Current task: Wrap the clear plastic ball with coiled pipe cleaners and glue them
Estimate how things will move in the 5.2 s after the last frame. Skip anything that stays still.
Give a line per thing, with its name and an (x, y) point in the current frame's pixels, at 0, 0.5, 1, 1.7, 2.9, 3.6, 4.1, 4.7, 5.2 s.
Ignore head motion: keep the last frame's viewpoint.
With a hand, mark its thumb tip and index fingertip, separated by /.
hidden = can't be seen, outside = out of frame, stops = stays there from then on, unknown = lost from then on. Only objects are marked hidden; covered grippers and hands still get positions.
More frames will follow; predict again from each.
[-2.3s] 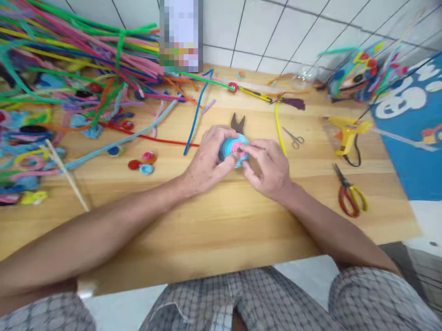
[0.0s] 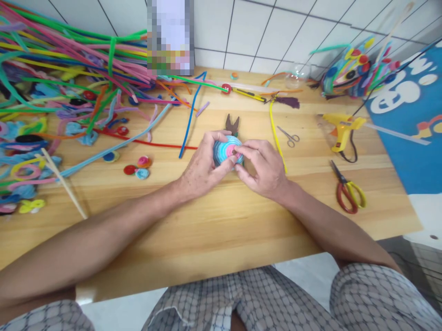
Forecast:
right hand: (239, 165)/(231, 148) (237, 166)/(230, 151) (236, 168)/(229, 152) (236, 166)/(232, 151) (236, 165)/(232, 159) (236, 166)/(230, 159) (235, 166)/(230, 159) (236, 164)/(231, 159) (248, 157)/(236, 151)

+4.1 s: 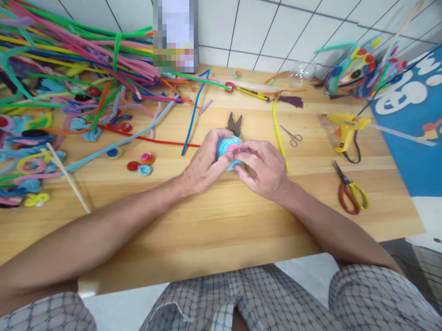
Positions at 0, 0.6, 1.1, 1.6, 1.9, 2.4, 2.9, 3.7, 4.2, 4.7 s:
pink pipe cleaner: (233, 152) (235, 153) (237, 151) (238, 151) (237, 151) (238, 152) (238, 152) (244, 145) (245, 143) (244, 141)
left hand: (234, 154)/(233, 140) (235, 155)/(234, 139) (235, 156)/(235, 139) (236, 156)/(235, 139) (236, 156)/(236, 138) (236, 156)/(237, 140) (237, 156)/(238, 140) (238, 155)/(242, 145) (237, 155)/(238, 143) (238, 154)/(239, 142)
right hand: (237, 164)/(232, 158) (239, 163)/(234, 157) (250, 156)/(239, 150) (250, 156)/(236, 150) (250, 156)/(235, 151) (249, 156)/(236, 152) (249, 156)/(235, 152) (249, 162)/(238, 159) (317, 167)/(316, 165) (330, 133)/(334, 133)

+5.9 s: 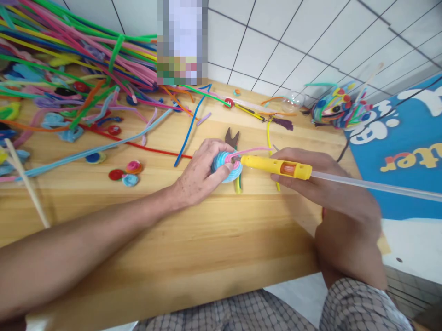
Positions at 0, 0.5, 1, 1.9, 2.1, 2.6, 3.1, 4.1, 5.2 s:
yellow hot glue gun: (278, 167) (277, 167) (277, 167) (276, 166) (277, 166) (277, 166) (276, 165) (277, 165) (341, 155)
right hand: (270, 178)/(265, 169) (270, 176)/(262, 169) (269, 174)/(260, 167) (269, 175)/(256, 160) (269, 175)/(257, 163) (269, 175)/(261, 169) (269, 175)/(263, 171) (270, 174)/(264, 173) (324, 154)/(330, 162)

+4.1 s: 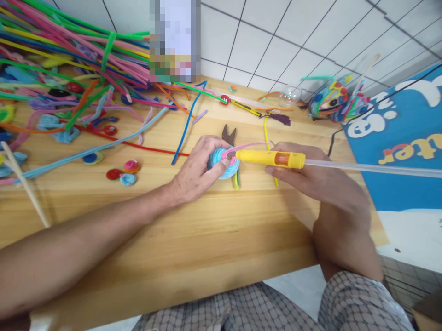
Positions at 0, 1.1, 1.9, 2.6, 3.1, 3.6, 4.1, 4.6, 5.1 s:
pink pipe cleaner: (234, 150) (240, 155) (233, 157) (234, 162) (232, 164) (232, 164) (232, 164) (231, 166) (231, 168)
yellow hot glue gun: (271, 159) (337, 149) (345, 151) stops
left hand: (228, 161)/(230, 151) (228, 168)/(231, 154) (229, 165)/(230, 153) (232, 167)/(231, 154) (231, 169)/(230, 154) (232, 170)/(231, 155) (232, 170)/(232, 155) (230, 165)/(230, 156) (235, 171)/(232, 159)
right hand: (266, 169)/(260, 168) (321, 149)/(328, 156) (244, 157)/(238, 151) (246, 168)/(230, 164) (244, 171)/(227, 164) (243, 171)/(229, 166) (243, 171)/(231, 168) (243, 172)/(230, 168) (243, 173)/(229, 172)

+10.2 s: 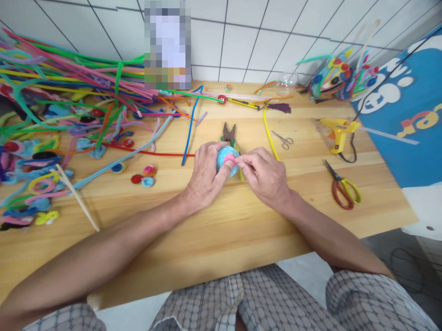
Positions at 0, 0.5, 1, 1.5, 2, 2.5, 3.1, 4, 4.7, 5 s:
left hand: (232, 161)/(229, 147) (234, 162)/(229, 149) (228, 159)/(232, 147) (237, 161)/(230, 152) (236, 163)/(234, 151) (236, 165)/(234, 156) (234, 163)/(232, 150) (233, 162)/(230, 149) (233, 159)/(227, 152) (234, 159)/(231, 148)

